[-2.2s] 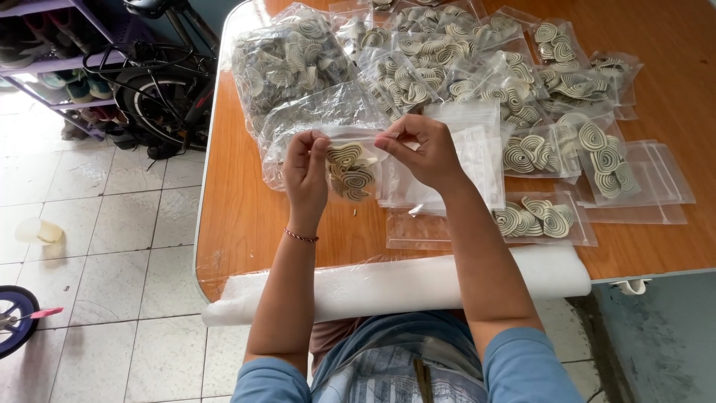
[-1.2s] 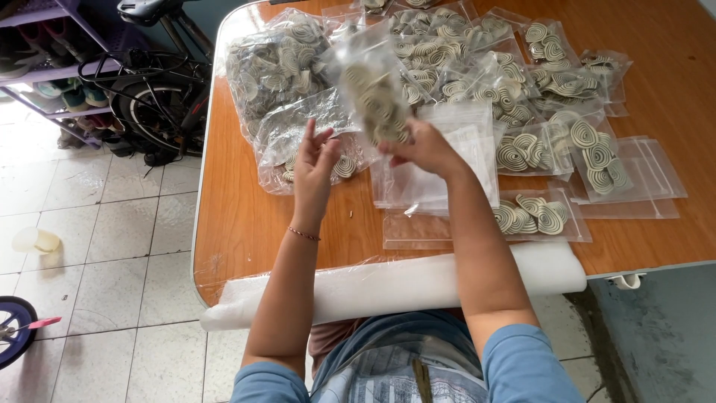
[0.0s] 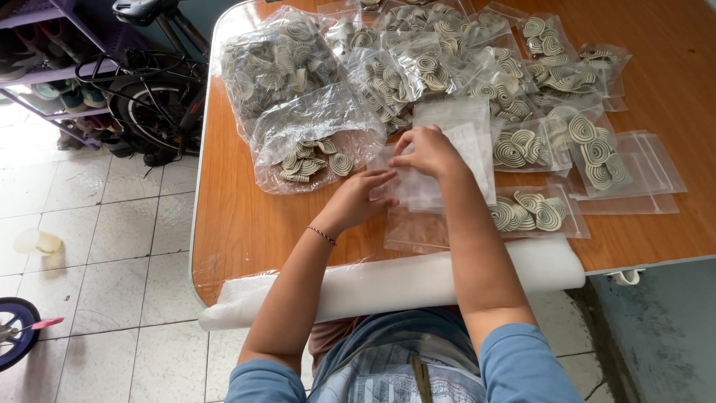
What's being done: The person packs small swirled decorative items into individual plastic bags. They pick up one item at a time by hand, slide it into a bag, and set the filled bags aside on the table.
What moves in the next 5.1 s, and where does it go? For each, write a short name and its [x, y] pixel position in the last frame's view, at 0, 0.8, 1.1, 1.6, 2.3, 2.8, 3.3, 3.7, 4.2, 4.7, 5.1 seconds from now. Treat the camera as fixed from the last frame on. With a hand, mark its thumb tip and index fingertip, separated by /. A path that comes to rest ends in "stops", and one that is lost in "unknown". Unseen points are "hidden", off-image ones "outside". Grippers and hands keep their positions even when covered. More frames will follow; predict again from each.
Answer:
empty clear zip bag: [423, 201] [391, 126] [387, 122] [372, 96] [359, 91] [360, 94] [372, 112] [368, 110] [355, 93] [366, 108] [359, 101]
left hand: [396, 204]/[398, 172] [344, 158]/[349, 146] [341, 152]/[344, 140] [358, 155]/[352, 131] [356, 153]/[344, 135] [354, 153]/[341, 137] [343, 159]/[345, 142] [339, 152]/[343, 148] [336, 147]/[339, 142] [343, 158]/[347, 147] [343, 163]/[357, 142]
right hand: [392, 162]/[397, 156] [468, 76]/[454, 77] [452, 82]/[463, 62] [355, 140]/[359, 127] [350, 141]/[345, 130] [350, 142]/[346, 135] [347, 157]/[350, 156] [347, 156]/[353, 157] [349, 153]/[357, 155] [348, 162]/[361, 168] [343, 168]/[360, 169]

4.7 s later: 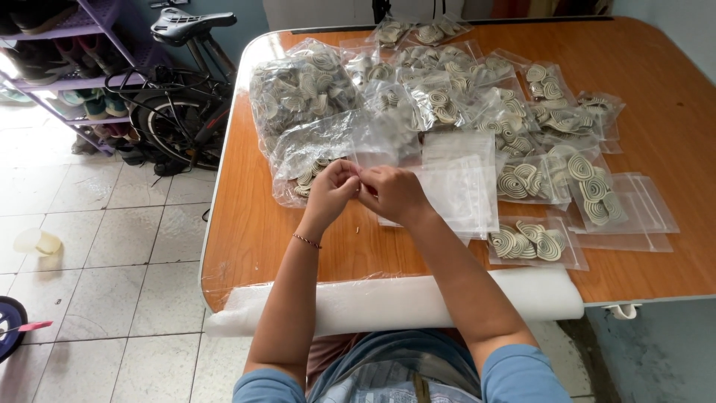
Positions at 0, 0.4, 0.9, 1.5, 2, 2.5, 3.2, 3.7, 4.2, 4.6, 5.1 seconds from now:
left hand: [355, 181]/[360, 171] [354, 185]/[369, 167] [356, 187]/[364, 164] [360, 193]/[374, 176] [358, 192]/[374, 176] [359, 190]/[376, 171] [359, 183]/[374, 171] [366, 175]/[370, 171] [361, 182]/[363, 181] [357, 179]/[362, 183] [364, 184]/[370, 191]

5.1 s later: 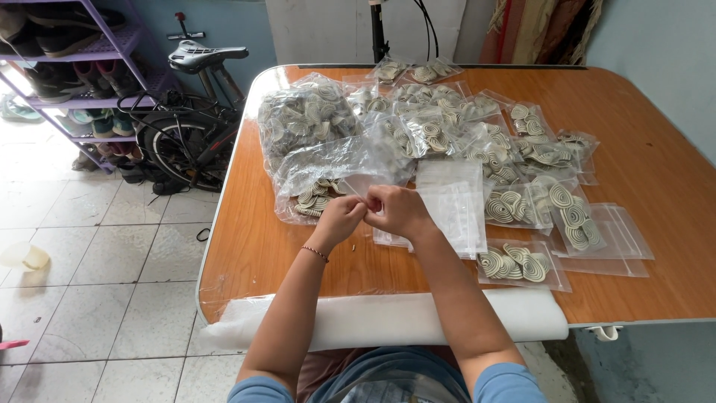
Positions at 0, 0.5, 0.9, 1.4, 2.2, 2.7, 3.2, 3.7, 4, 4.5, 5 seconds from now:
empty clear zip bag: [371, 161] [374, 157] [371, 158] [374, 162] [376, 155] [369, 158] [331, 152] [330, 161] [340, 153] [346, 158] [323, 156]
left hand: [362, 207]/[368, 214] [361, 204]/[367, 207] [357, 204]/[365, 206] [357, 205]/[365, 208] [357, 203]/[364, 208] [360, 200]/[367, 205] [353, 191]/[366, 185] [356, 195]/[363, 194] [356, 197]/[364, 197] [363, 198]/[369, 197] [359, 186]/[366, 182]
right hand: [365, 213]/[376, 211] [364, 208]/[372, 212] [362, 207]/[370, 212] [362, 208]/[371, 216] [364, 204]/[366, 207] [364, 202]/[368, 209] [370, 191]/[369, 188] [369, 190]/[368, 183] [365, 194]/[367, 192] [378, 187]/[379, 190] [361, 191]/[363, 172]

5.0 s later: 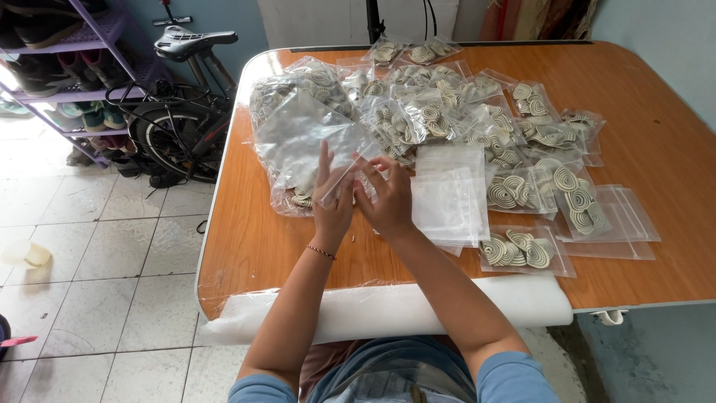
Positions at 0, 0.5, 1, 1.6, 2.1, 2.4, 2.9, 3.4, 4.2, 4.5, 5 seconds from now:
empty clear zip bag: [314, 143] [316, 135] [324, 126] [348, 155] [349, 137] [355, 141] [354, 143] [363, 148] [356, 161] stops
left hand: [353, 173]/[360, 168] [351, 172]/[357, 164] [357, 176]/[350, 150] [285, 163]/[269, 138] [281, 159]/[288, 153] [289, 157]/[287, 152] [302, 159]/[300, 154] [311, 163]/[310, 158] [308, 161]/[310, 154] [310, 161]/[311, 154] [316, 163]/[315, 160]
right hand: [355, 178]/[357, 158] [365, 174]/[369, 143] [356, 175]/[356, 174] [383, 170]/[384, 167] [387, 163]/[389, 163] [389, 157]/[393, 167] [401, 152]/[400, 148] [410, 162]/[407, 143] [405, 176]/[392, 149] [412, 167]/[395, 146] [422, 163]/[404, 142]

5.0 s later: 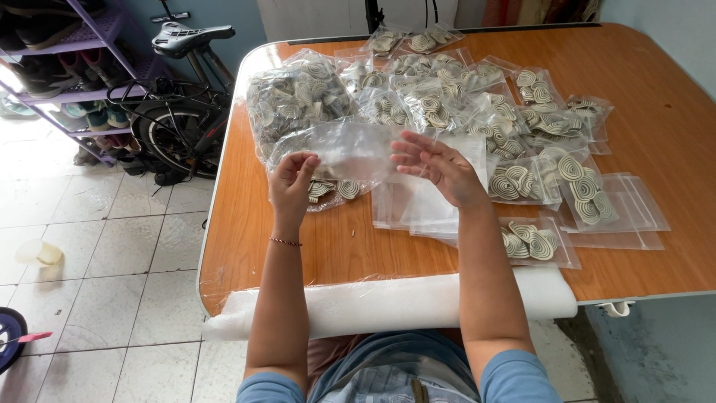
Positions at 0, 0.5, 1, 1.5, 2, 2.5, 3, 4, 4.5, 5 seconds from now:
empty clear zip bag: [360, 151] [362, 152] [362, 145] [355, 157] [325, 175] [312, 173] [316, 174] [319, 187] [324, 175] [330, 177]
left hand: [314, 157]/[314, 154] [305, 154]/[307, 154] [315, 157]/[298, 135] [311, 157]/[296, 134] [301, 173]/[262, 132] [283, 187]/[298, 131] [285, 187]/[295, 132] [252, 171]/[290, 133] [270, 160]/[268, 137] [277, 162]/[283, 159]
right hand: [423, 154]/[404, 133] [423, 157]/[401, 130] [422, 168]/[393, 135] [395, 194]/[369, 150] [337, 242]/[320, 183] [320, 243]/[302, 195] [323, 243]/[307, 192] [317, 250]/[300, 209] [325, 249]/[310, 201] [334, 237]/[327, 212]

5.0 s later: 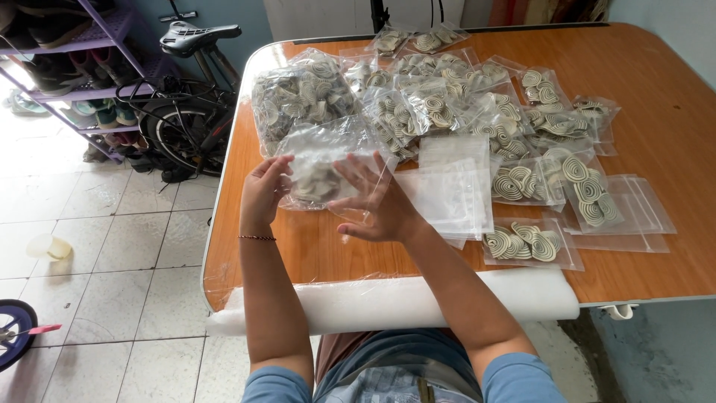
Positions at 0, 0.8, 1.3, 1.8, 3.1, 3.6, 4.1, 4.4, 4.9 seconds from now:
empty clear zip bag: [333, 174] [391, 97] [416, 95] [416, 99] [383, 131] [377, 138] [370, 159] [372, 164] [375, 159]
left hand: [281, 158]/[287, 155] [278, 199]/[287, 217] unknown
right hand: [337, 233]/[330, 209] [457, 153]/[421, 111] [488, 147]/[451, 104] [492, 149]/[448, 107] [432, 171]/[422, 124] [423, 174]/[411, 129] [411, 178]/[390, 145] [422, 169]/[396, 145] [439, 163]/[403, 140]

